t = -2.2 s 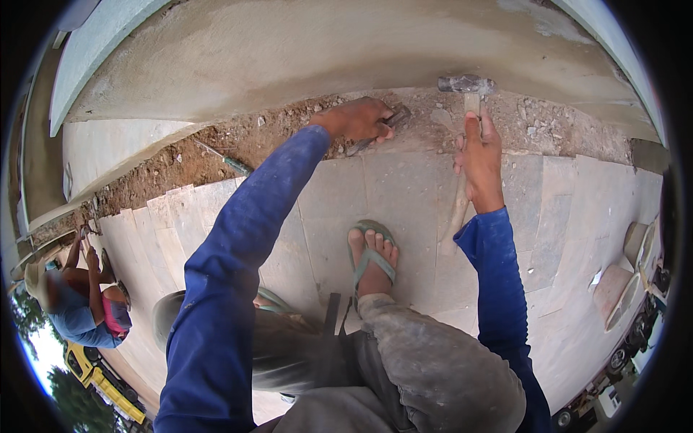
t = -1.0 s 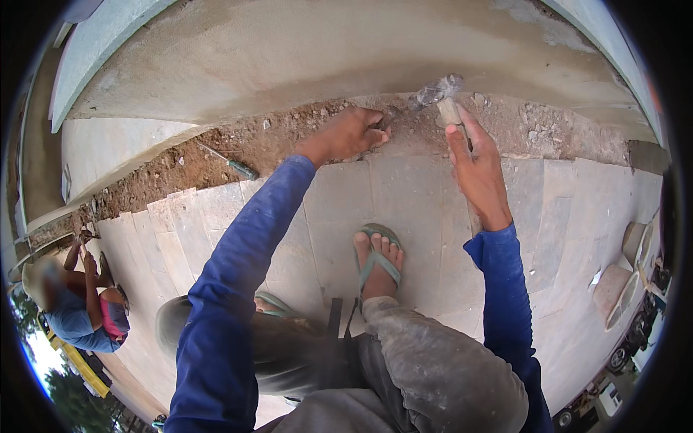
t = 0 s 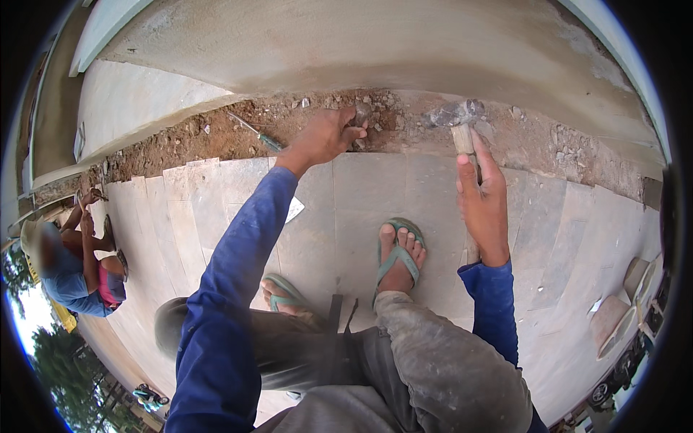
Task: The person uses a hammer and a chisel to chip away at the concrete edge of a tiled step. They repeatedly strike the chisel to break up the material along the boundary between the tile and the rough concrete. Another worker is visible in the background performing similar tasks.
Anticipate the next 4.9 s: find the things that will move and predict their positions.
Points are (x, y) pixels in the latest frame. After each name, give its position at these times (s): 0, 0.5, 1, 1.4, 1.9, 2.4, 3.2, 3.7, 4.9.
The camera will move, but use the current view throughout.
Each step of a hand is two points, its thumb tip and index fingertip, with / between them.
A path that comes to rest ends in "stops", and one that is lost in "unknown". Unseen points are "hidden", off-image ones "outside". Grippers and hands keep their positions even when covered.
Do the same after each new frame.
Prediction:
wooden-handled hammer: (462, 141) (408, 152) (442, 165) (450, 167) (451, 166) (480, 166) (487, 180) (512, 192) (469, 188)
dark steel chisel: (358, 122) (363, 141) (339, 101) (324, 118) (332, 102) (343, 96) (468, 215) (485, 218) (451, 227)
left hand: (368, 134)/(361, 127) (364, 152)/(364, 139) (353, 106)/(348, 102) (344, 117)/(338, 112) (354, 105)/(348, 100) (355, 105)/(349, 99) (455, 235)/(476, 213) (374, 152)/(366, 110) (431, 225)/(441, 191)
right hand: (463, 155)/(473, 135) (401, 171)/(410, 135) (438, 182)/(451, 149) (449, 182)/(460, 154) (448, 180)/(461, 149) (473, 179)/(483, 158) (476, 180)/(476, 179) (492, 192)/(500, 189) (450, 192)/(457, 185)

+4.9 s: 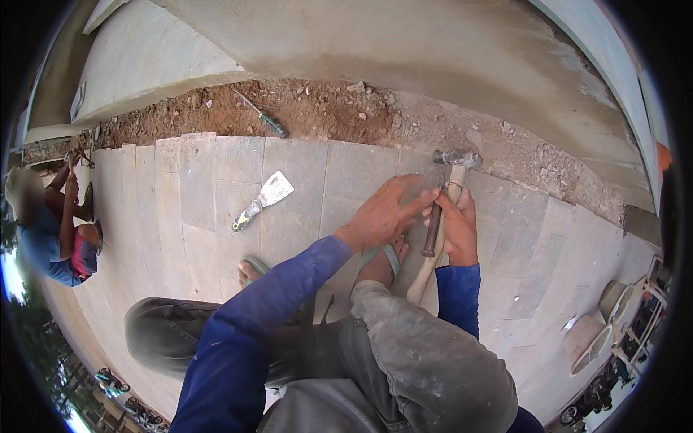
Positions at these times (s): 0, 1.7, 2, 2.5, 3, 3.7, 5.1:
wooden-handled hammer: (455, 186) (463, 175) (446, 177) (473, 195) (473, 171) (494, 138) (434, 126)
dark steel chisel: (434, 222) (407, 140) (408, 152) (359, 108) (407, 115) (411, 125) (382, 124)
left hand: (415, 220)/(428, 187) (408, 148)/(406, 138) (404, 158)/(410, 142) (372, 114)/(370, 104) (409, 120)/(400, 115) (414, 128)/(416, 122) (379, 130)/(382, 121)
right hand: (436, 188)/(443, 183) (449, 183)/(463, 162) (439, 196)/(452, 173) (464, 204)/(469, 193) (462, 186)/(474, 172) (492, 144)/(491, 139) (432, 133)/(442, 130)

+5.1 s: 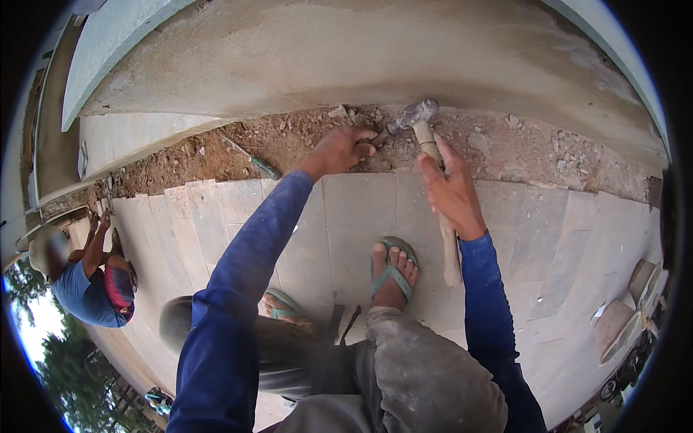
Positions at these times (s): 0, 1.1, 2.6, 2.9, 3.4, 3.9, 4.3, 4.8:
wooden-handled hammer: (427, 141) (477, 167) (497, 137) (483, 145) (481, 189) (392, 205) (369, 201) (356, 209)
dark steel chisel: (374, 142) (393, 131) (408, 142) (410, 143) (319, 118) (305, 125) (280, 143) (295, 143)
left hand: (371, 150)/(374, 137) (403, 133)/(393, 128) (412, 154)/(412, 145) (411, 155)/(411, 143) (332, 125)/(328, 118) (320, 119)/(320, 124) (291, 124)/(293, 130) (304, 148)/(298, 146)
right hand: (424, 153)/(439, 141) (469, 180)/(477, 163) (474, 155)/(490, 137) (473, 162)/(486, 141) (472, 203)/(479, 187) (402, 224)/(407, 199) (386, 216)/(380, 191) (382, 220)/(365, 195)

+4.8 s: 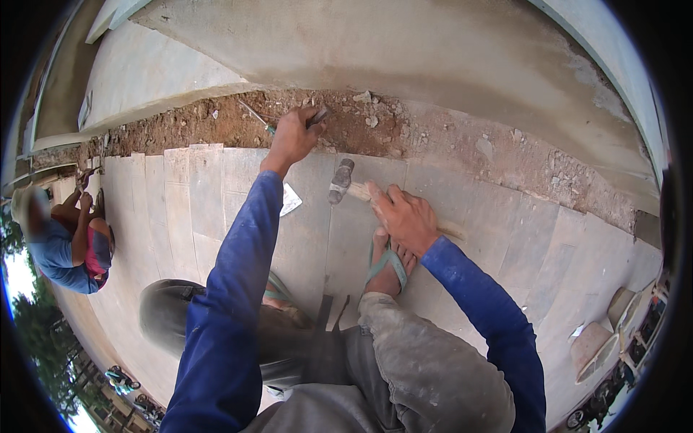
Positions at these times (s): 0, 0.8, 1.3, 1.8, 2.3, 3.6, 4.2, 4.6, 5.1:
wooden-handled hammer: (363, 193) (364, 184) (442, 196) (427, 193) (417, 183) (353, 162) (366, 157) (416, 163) (417, 173)
dark steel chisel: (315, 119) (306, 133) (331, 112) (337, 121) stops
metal putty knife: (287, 201) (287, 201) (287, 201) (277, 211) (322, 195) (337, 184) (339, 180) (338, 176) (334, 171)
left hand: (322, 126)/(315, 124) (312, 138)/(307, 127) (353, 132)/(363, 123) (271, 216)/(259, 205) (325, 205)/(315, 197) (339, 199)/(329, 201) (333, 197)/(326, 201) (333, 197)/(331, 204) (333, 193)/(330, 195)
right hand: (386, 206)/(374, 180) (378, 202)/(378, 175) (439, 214)/(451, 193) (424, 212)/(436, 192) (412, 202)/(424, 180) (358, 181)/(364, 156) (371, 175)/(378, 152) (415, 179)/(423, 161) (418, 190)/(426, 173)

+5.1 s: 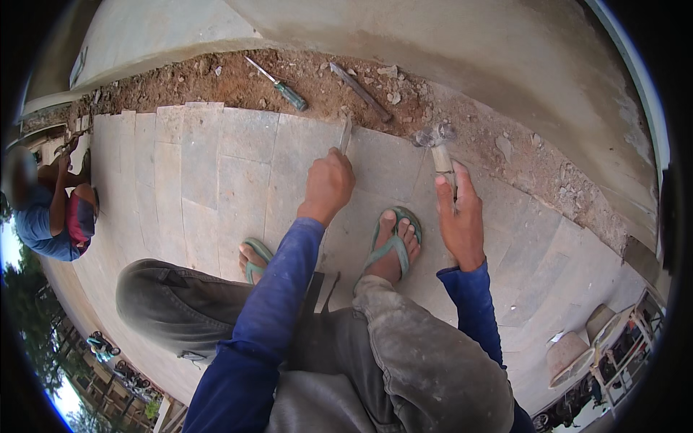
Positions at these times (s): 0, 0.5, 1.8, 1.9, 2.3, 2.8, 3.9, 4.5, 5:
wooden-handled hammer: (442, 160) (378, 132) (432, 140) (449, 155) (480, 192) (477, 191) (476, 161) (507, 201) (479, 162)
metal putty knife: (343, 143) (349, 147) (339, 153) (322, 161) (419, 170) (428, 168) (427, 157) stops
left hand: (343, 166)/(338, 168) (345, 168)/(339, 169) (337, 170)/(325, 178) (331, 179)/(320, 189) (418, 190)/(405, 191) (427, 195)/(419, 190) (433, 186)/(426, 177) stops
right hand: (442, 179)/(450, 162) (383, 153)/(392, 128) (432, 162)/(441, 144) (446, 172)/(453, 157) (477, 205)/(479, 195) (473, 210)/(477, 198) (473, 178)/(485, 158) (501, 217)/(507, 204) (475, 183)/(486, 163)

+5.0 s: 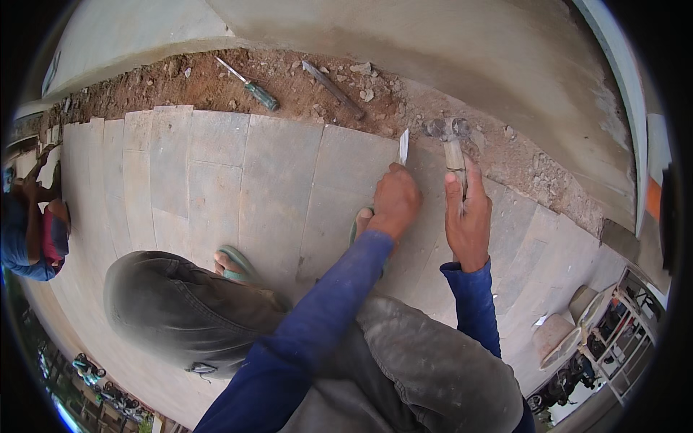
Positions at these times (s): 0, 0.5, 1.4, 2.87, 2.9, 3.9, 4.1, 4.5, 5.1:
wooden-handled hammer: (454, 155) (434, 154) (432, 156) (450, 190) (443, 194) (426, 185) (445, 181) (465, 206) (469, 200)
metal putty knife: (403, 154) (405, 154) (402, 158) (396, 176) (398, 180) (396, 184) (396, 169) (394, 164) (418, 144)
left hand: (404, 180)/(394, 176) (405, 178)/(397, 175) (405, 181)/(395, 179) (396, 213)/(385, 204) (397, 213)/(386, 205) (398, 211)/(387, 205) (400, 206)/(389, 195) (392, 205)/(379, 193) (407, 185)/(398, 172)
right hand: (450, 176)/(460, 155) (441, 166)/(453, 143) (432, 168)/(444, 147) (434, 205)/(448, 179) (432, 206)/(444, 180) (429, 200)/(439, 178) (440, 197)/(448, 178) (461, 220)/(464, 208) (466, 212)/(464, 206)

